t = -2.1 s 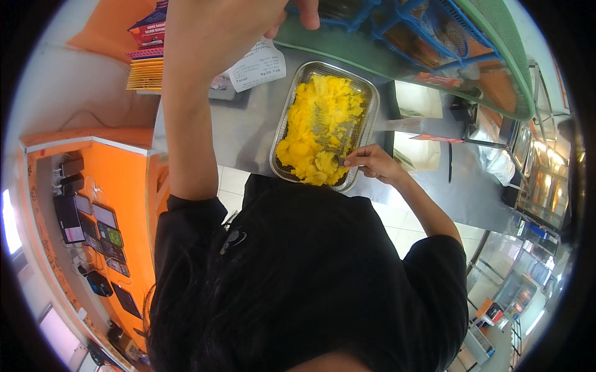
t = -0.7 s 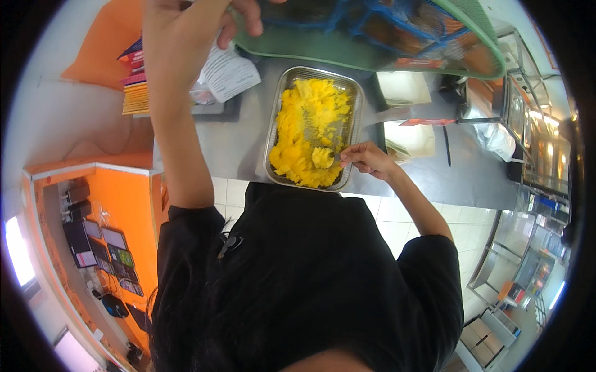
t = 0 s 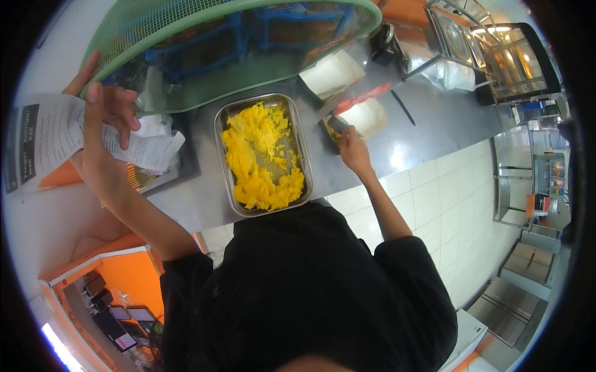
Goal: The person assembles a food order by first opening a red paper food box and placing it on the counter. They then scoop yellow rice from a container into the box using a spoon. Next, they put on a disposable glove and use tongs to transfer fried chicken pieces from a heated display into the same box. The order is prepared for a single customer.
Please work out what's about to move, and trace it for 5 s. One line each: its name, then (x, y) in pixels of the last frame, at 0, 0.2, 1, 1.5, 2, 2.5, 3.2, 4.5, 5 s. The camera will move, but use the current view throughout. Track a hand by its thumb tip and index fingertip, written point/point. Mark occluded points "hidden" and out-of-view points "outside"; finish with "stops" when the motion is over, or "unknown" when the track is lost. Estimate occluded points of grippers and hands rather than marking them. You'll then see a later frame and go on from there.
metal serving spoon: (338, 126) (341, 125) (339, 133) (254, 124) (250, 137) (277, 169) (296, 133) (323, 79) (324, 78)
green mesh food cover: (228, 46) (231, 45) (258, 34) (284, 20) (293, 25) (292, 27) (286, 22) (236, 24) (239, 19)
paper order receipt: (70, 138) (66, 137) (65, 129) (102, 115) (101, 123) (136, 168) (81, 136) (59, 145) (60, 140)
left hand: (95, 84)/(96, 54) (96, 86)/(98, 53) (106, 78)/(111, 48) (118, 74)/(123, 52) (111, 68)/(117, 47) (100, 73)/(110, 43) (108, 79)/(118, 53) (107, 90)/(111, 59) (109, 85)/(112, 55)
right hand: (341, 136)/(344, 133) (342, 140)/(346, 137) (340, 152)/(341, 150) (264, 137)/(267, 135) (264, 152)/(261, 146) (291, 167)/(295, 167) (311, 126)/(311, 126) (331, 84)/(323, 77) (322, 83)/(322, 74)

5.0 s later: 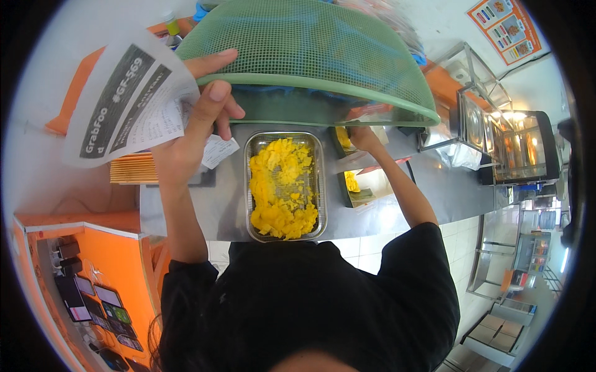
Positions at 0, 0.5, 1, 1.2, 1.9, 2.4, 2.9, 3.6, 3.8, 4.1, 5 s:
metal serving spoon: (355, 134) (357, 134) (280, 177) stops
green mesh food cover: (312, 60) (315, 62) (288, 138) (273, 176) (279, 187) stops
paper order receipt: (135, 104) (141, 98) (153, 238) (173, 272) (215, 269) (345, 204) (397, 195) (400, 192) stops
metal tray of yellow rice: (285, 187) (285, 187) (285, 187) (281, 181) (275, 174) stops
black pen: (412, 172) (412, 172) (412, 172) (412, 172) (412, 176) (403, 182) (438, 210) (431, 176) (431, 172) (428, 173) (409, 183)
left hand: (225, 84)/(228, 51) (229, 85)/(234, 52) (211, 229)/(195, 213) (201, 267)/(188, 260) (232, 271)/(229, 265) (354, 210)/(348, 197) (400, 183)/(402, 177) (402, 204)/(397, 178) (403, 205)/(400, 178) (403, 208)/(401, 182) (406, 207)/(400, 176)
right hand: (349, 136)/(351, 128) (360, 136)/(361, 132) (316, 222)/(323, 214) (312, 220)/(306, 209) (409, 160)/(403, 158) (401, 192)/(408, 190) (421, 198)/(419, 203) (415, 182)/(413, 193) (416, 177)/(414, 188) (414, 178)/(413, 186) (405, 183)/(409, 183)

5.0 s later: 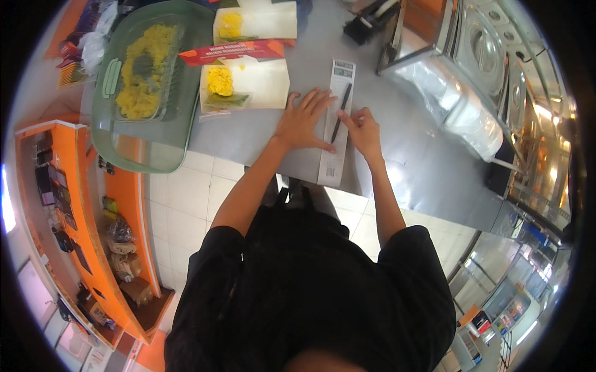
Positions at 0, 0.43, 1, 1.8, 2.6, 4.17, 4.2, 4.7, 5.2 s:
black pen: (341, 113) (320, 108) stops
left hand: (333, 149)/(333, 99) (130, 315)/(118, 318) unknown
right hand: (341, 113)/(353, 117) outside (368, 21)/(365, 20) (432, 279)/(432, 271) (419, 295)/(423, 269) (419, 287)/(426, 268) (419, 286)/(426, 267) (395, 290)/(398, 277) (436, 307)/(451, 270)

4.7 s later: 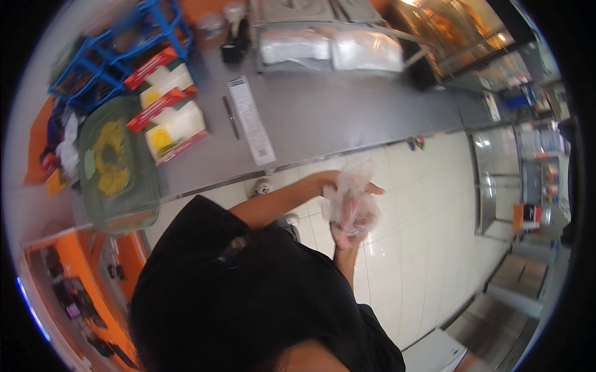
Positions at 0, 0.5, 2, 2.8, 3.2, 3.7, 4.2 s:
sliding glass display door: hidden hidden (541, 119) (482, 66) (483, 60) (460, 48) (453, 59)
left hand: (356, 197)/(376, 181) (373, 209)/(374, 194) (522, 150)/(520, 147) (541, 162)/(547, 161) (517, 103)/(521, 98) (507, 77)/(509, 73) (506, 77)/(507, 76)
right hand: (379, 209)/(366, 191) (435, 196)/(420, 157) (476, 201)/(470, 193) (507, 88)/(509, 85) (505, 91)/(507, 84) (484, 71)/(482, 64) (479, 60)/(479, 55)

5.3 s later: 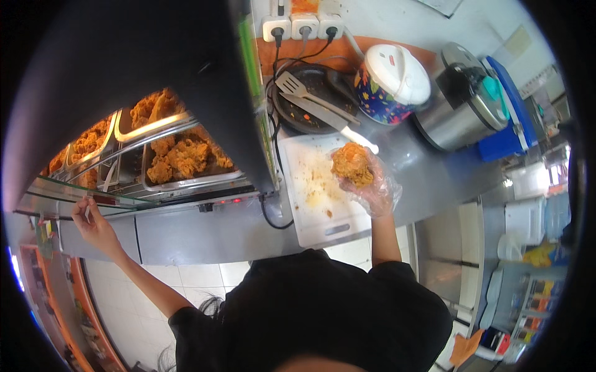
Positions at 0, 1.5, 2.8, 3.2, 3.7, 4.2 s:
sliding glass display door: (79, 193) (123, 152) (151, 187) hidden hidden hidden
fried chicken piece: (352, 164) hidden (328, 72) stops
fried chicken piece: hidden (92, 240) (353, 62) (333, 50) (323, 51) (323, 51)
slotted metal tongs: (312, 97) (312, 97) (312, 97) (312, 97) (308, 100) (300, 105)
white-handled knife: (333, 122) (333, 122) (333, 122) (333, 122) (336, 128) (317, 138)
left hand: (89, 201)/(85, 200) (106, 191)/(102, 191) (204, 199)/(192, 189) (285, 209)/(251, 215) (353, 150)/(368, 131) (327, 162)/(333, 155)
right hand: (367, 147)/(345, 146) (232, 143)/(238, 124) (325, 85)/(336, 71) (303, 75)/(301, 62) (338, 101)/(343, 82) (332, 88)/(344, 74)

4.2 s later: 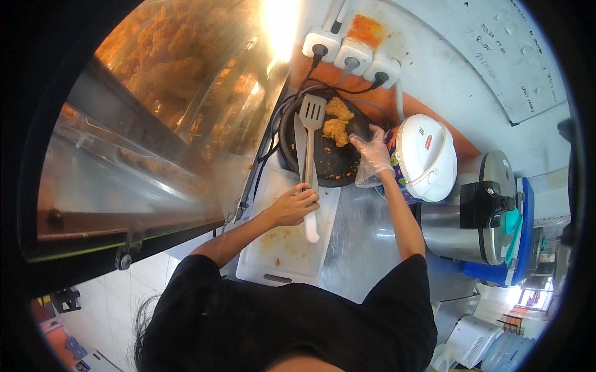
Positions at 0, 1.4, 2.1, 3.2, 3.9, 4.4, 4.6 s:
fried chicken piece: (335, 132) (335, 132) (335, 132) (335, 132) (335, 132) (335, 132) (317, 167)
fried chicken piece: (339, 110) (339, 110) (339, 110) (339, 110) (322, 146) (325, 152) (325, 156)
black stone pestle: (363, 131) (351, 104) (358, 102) (345, 112) (354, 118) stops
left hand: (305, 210)/(314, 207) (305, 209)/(320, 201) (304, 214)/(322, 201) (298, 215)/(315, 203) (284, 222)/(299, 207) (278, 217)/(290, 202) (279, 219)/(292, 205)
right hand: (352, 137)/(373, 127) (350, 99)/(355, 100) (369, 113)/(367, 101) (349, 127)/(347, 103) (322, 147)/(327, 129) (332, 149)/(337, 135) (326, 167)/(321, 145)

